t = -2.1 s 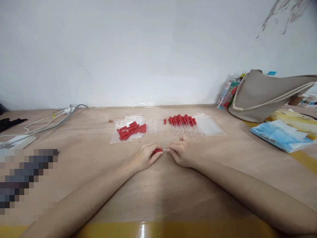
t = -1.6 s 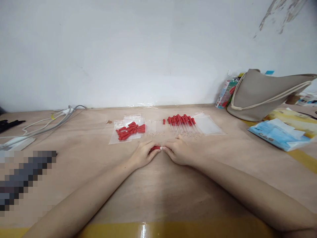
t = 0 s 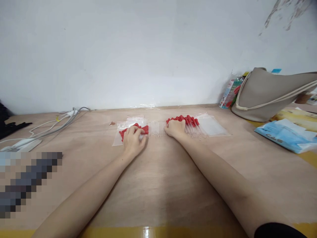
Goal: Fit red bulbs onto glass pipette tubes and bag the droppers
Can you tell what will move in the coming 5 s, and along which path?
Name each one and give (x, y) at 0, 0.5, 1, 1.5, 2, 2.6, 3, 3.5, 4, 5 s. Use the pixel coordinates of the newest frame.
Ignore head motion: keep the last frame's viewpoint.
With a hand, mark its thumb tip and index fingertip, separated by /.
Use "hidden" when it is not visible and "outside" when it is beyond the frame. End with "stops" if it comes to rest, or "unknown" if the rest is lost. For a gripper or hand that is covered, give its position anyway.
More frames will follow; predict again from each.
red rubber bulb: hidden hidden hidden (161, 143) (161, 143) (162, 148) (161, 151) (164, 144) (176, 119) hidden
glass pipette tube: hidden hidden (169, 134) (177, 139) (173, 144) (170, 147) (169, 150) (171, 146) hidden hidden
left hand: (146, 136)/(145, 134) (144, 134)/(145, 133) (141, 134)/(145, 127) (161, 146)/(161, 144) (162, 144)/(159, 142) (164, 149)/(165, 150) (166, 153)/(166, 152) (163, 150)/(164, 141) (163, 149)/(164, 148) (144, 134)/(145, 133)
right hand: (167, 126)/(169, 129) (166, 127)/(167, 129) (170, 133)/(170, 134) (181, 142)/(177, 140) (175, 146)/(172, 145) (174, 148)/(170, 148) (172, 150)/(171, 152) (173, 146)/(174, 149) (176, 121)/(178, 126) (165, 128)/(167, 129)

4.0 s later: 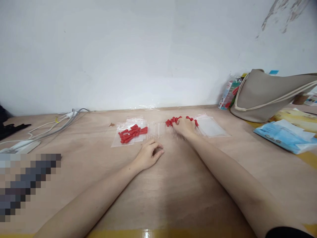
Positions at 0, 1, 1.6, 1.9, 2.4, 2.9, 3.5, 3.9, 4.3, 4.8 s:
red rubber bulb: hidden hidden hidden (153, 142) (160, 146) (161, 150) (161, 154) (160, 152) (174, 124) (172, 122)
glass pipette tube: hidden hidden (171, 129) (176, 143) (171, 146) (170, 149) (169, 152) (167, 151) (177, 130) hidden
left hand: (162, 151)/(163, 149) (144, 135)/(144, 134) (142, 134)/(143, 131) (154, 143)/(157, 143) (163, 148)/(162, 145) (164, 151)/(165, 151) (165, 155)/(166, 154) (164, 153)/(166, 152) (160, 150)/(161, 145) (161, 149)/(160, 150)
right hand: (175, 122)/(177, 127) (164, 129)/(167, 130) (172, 130)/(172, 130) (183, 146)/(177, 143) (176, 148)/(173, 148) (175, 150)/(171, 150) (173, 152)/(175, 156) (169, 151)/(171, 156) (176, 128)/(178, 135) (171, 124)/(174, 127)

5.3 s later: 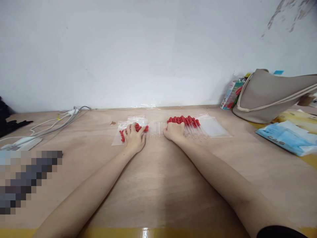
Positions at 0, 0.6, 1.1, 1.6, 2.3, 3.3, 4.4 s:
red rubber bulb: hidden (145, 134) (149, 136) (160, 145) (163, 151) (161, 152) (167, 122)
glass pipette tube: hidden hidden (177, 137) (173, 144) (171, 151) (168, 151) hidden
left hand: (145, 134)/(145, 129) (145, 134)/(146, 132) (150, 138)/(152, 133) (162, 147)/(159, 146) (165, 152)/(167, 153) (165, 152)/(166, 152) (151, 142)/(150, 139)
right hand: (167, 128)/(168, 131) (168, 128)/(169, 129) (181, 142)/(175, 138) (177, 146)/(174, 146) (176, 149)/(173, 151) (170, 151)/(171, 155) (166, 125)/(169, 129)

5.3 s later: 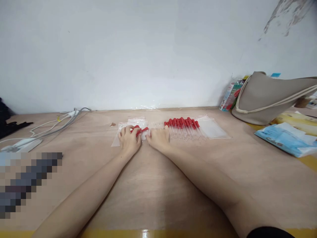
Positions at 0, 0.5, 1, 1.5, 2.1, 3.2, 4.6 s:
red rubber bulb: (145, 130) (145, 130) (148, 123) (157, 145) (158, 147) (160, 154) (169, 123)
glass pipette tube: hidden (157, 148) (170, 150) (169, 143) (166, 147) (166, 152) hidden
left hand: (140, 134)/(140, 130) (144, 132)/(146, 128) (146, 126)/(150, 120) (159, 147)/(154, 147) (161, 148)/(163, 147) (164, 155)/(165, 154) (160, 148)/(159, 148)
right hand: (148, 134)/(152, 137) (155, 147)/(160, 149) (171, 151)/(172, 151) (174, 145)/(171, 142) (171, 149)/(168, 149) (168, 151)/(170, 154) (169, 125)/(172, 129)

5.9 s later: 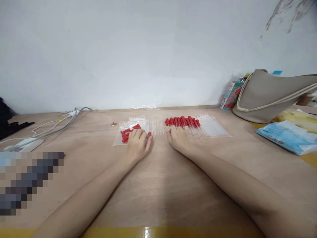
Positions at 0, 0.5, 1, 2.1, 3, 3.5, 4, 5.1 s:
red rubber bulb: (149, 135) (158, 152) (159, 148) (160, 152) (160, 150) (159, 150) (159, 152) (171, 120)
glass pipette tube: (170, 132) (172, 148) (171, 147) (169, 152) (169, 150) (169, 149) (168, 152) hidden
left hand: (150, 138)/(148, 140) (162, 158)/(165, 148) (161, 149)/(161, 149) (165, 155)/(165, 153) (164, 153)/(164, 151) (163, 153)/(164, 149) (165, 154)/(165, 154) (164, 151)/(163, 149)
right hand: (169, 131)/(171, 133) (177, 151)/(179, 148) (175, 148)/(176, 149) (173, 151)/(174, 153) (172, 149)/(176, 151) (175, 149)/(174, 151) (171, 150)/(174, 156) (171, 123)/(174, 127)

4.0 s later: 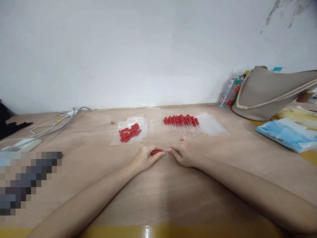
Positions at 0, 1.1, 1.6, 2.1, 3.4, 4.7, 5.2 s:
red rubber bulb: (157, 151) (170, 119) (168, 121) hidden hidden hidden hidden
glass pipette tube: hidden hidden hidden hidden (173, 144) (168, 150) (167, 148)
left hand: (164, 153)/(164, 153) (162, 149)/(161, 148) (162, 150)/(162, 148) (146, 136)/(144, 135) (161, 146)/(162, 146) (164, 153)/(165, 152) (164, 152)/(165, 150)
right hand: (169, 149)/(173, 155) (170, 121)/(172, 126) (166, 123)/(170, 127) (164, 128)/(164, 130) (176, 144)/(179, 146) (170, 149)/(171, 153) (168, 148)/(171, 154)

